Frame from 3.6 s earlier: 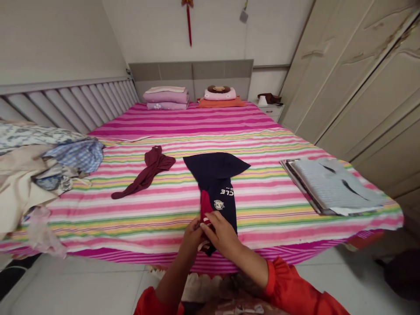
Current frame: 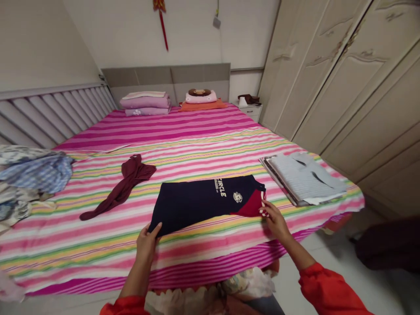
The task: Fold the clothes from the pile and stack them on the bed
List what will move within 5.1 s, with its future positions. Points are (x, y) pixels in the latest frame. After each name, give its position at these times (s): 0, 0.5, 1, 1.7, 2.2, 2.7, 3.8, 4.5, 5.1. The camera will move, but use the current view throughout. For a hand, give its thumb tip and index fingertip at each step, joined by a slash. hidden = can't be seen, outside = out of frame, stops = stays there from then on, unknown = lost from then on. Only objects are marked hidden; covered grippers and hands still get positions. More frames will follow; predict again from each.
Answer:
left hand: (162, 220)/(156, 222) (164, 200)/(163, 206) unknown
right hand: (266, 216)/(258, 209) (252, 180)/(254, 181) (251, 177)/(252, 181) (242, 180)/(241, 174) (242, 178)/(241, 174) (216, 188)/(213, 183) (228, 210)/(225, 196) (237, 216)/(224, 195) (234, 213)/(224, 197)

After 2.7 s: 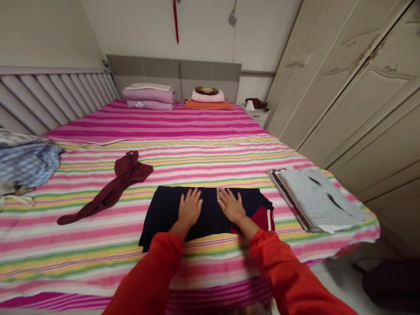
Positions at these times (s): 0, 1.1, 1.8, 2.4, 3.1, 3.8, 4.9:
left hand: (200, 201)/(201, 192) (160, 249)/(156, 240) (146, 241)/(136, 249) (147, 233)/(146, 241) (148, 228)/(143, 238) (197, 223)/(201, 212) (174, 198)/(172, 189)
right hand: (217, 199)/(214, 192) (229, 227)/(227, 208) (239, 235)/(226, 208) (236, 230)/(226, 210) (232, 224)/(230, 221) (223, 203)/(228, 194) (222, 207)/(228, 196)

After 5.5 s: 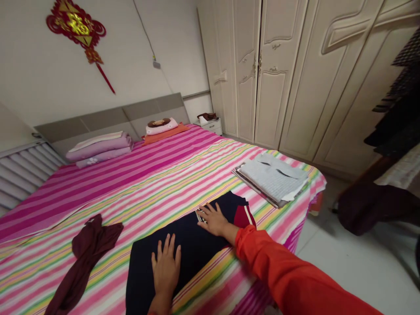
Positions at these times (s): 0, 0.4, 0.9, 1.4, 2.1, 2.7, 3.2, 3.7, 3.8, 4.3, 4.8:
navy T-shirt with red sleeves: (190, 241) (193, 240) (193, 242) (184, 254) (174, 261) (177, 249) (177, 245) (177, 248) (178, 248) (177, 250) (188, 244)
right hand: (197, 223)/(196, 212) (236, 202)/(239, 192) (241, 214)/(245, 217) (202, 236)/(196, 211) (209, 236)/(204, 234) (224, 271)/(216, 272) (198, 255)/(189, 249) unknown

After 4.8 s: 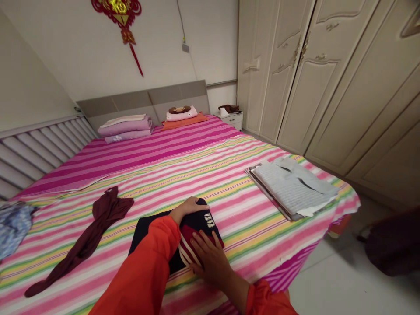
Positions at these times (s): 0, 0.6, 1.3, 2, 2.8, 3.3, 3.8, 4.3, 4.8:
navy T-shirt with red sleeves: (187, 232) (186, 231) (173, 231) (173, 242) (171, 240) (149, 245) (146, 251) (152, 247) (160, 248)
right hand: (192, 265)/(189, 241) (192, 263)/(189, 240) (193, 262)/(190, 239) (196, 220)/(197, 209) (202, 231)/(204, 220) (143, 264)/(153, 226) (158, 265)/(154, 252) (158, 252)/(154, 240) (155, 237)/(154, 227)

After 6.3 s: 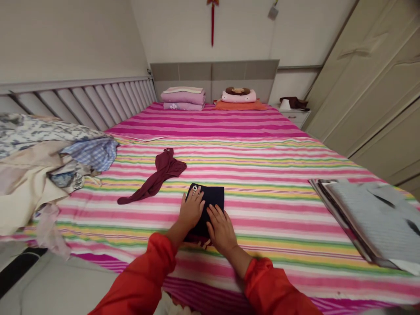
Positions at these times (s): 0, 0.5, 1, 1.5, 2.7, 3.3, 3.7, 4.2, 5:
navy T-shirt with red sleeves: (206, 212) (203, 212) (203, 214) (205, 213) outside (417, 219) (416, 219) (419, 233) (419, 233)
maroon shirt: (161, 173) (161, 173) (161, 173) (161, 173) (161, 173) (161, 173) (161, 173) (161, 173) (175, 184)
left hand: (201, 201)/(203, 192) (190, 206)/(195, 200) (190, 206)/(196, 200) (190, 205)/(194, 199) (196, 208)/(195, 199) (196, 208)/(195, 199) (196, 209)/(195, 200) (195, 213)/(197, 204) (188, 202)/(186, 214)
right hand: (209, 222)/(206, 208) (187, 246)/(183, 224) (219, 220)/(221, 209) (207, 216)/(205, 207) (366, 223)/(366, 202) (383, 236)/(370, 221) (347, 194)/(353, 188) (274, 216)/(275, 207) (258, 225)/(257, 213)

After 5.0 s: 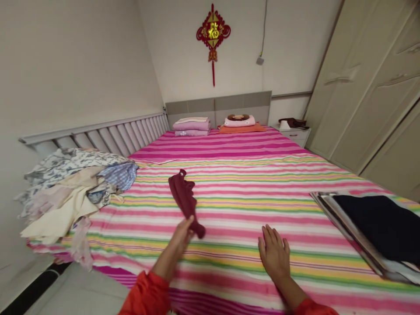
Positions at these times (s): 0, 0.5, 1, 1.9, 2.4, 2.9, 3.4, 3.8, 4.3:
maroon shirt: (185, 199) (225, 262) (230, 279) (229, 285) (235, 274) (242, 175) (238, 245) (244, 249) (249, 249)
left hand: (196, 214)/(195, 225) outside (227, 252)/(225, 247) (170, 256)/(179, 250) (164, 231)/(165, 233) unknown
right hand: (262, 238)/(262, 227) (263, 303)/(250, 301) outside outside (299, 276)/(308, 277) (342, 229)/(342, 223) outside/(333, 311) (318, 311)/(318, 302) outside

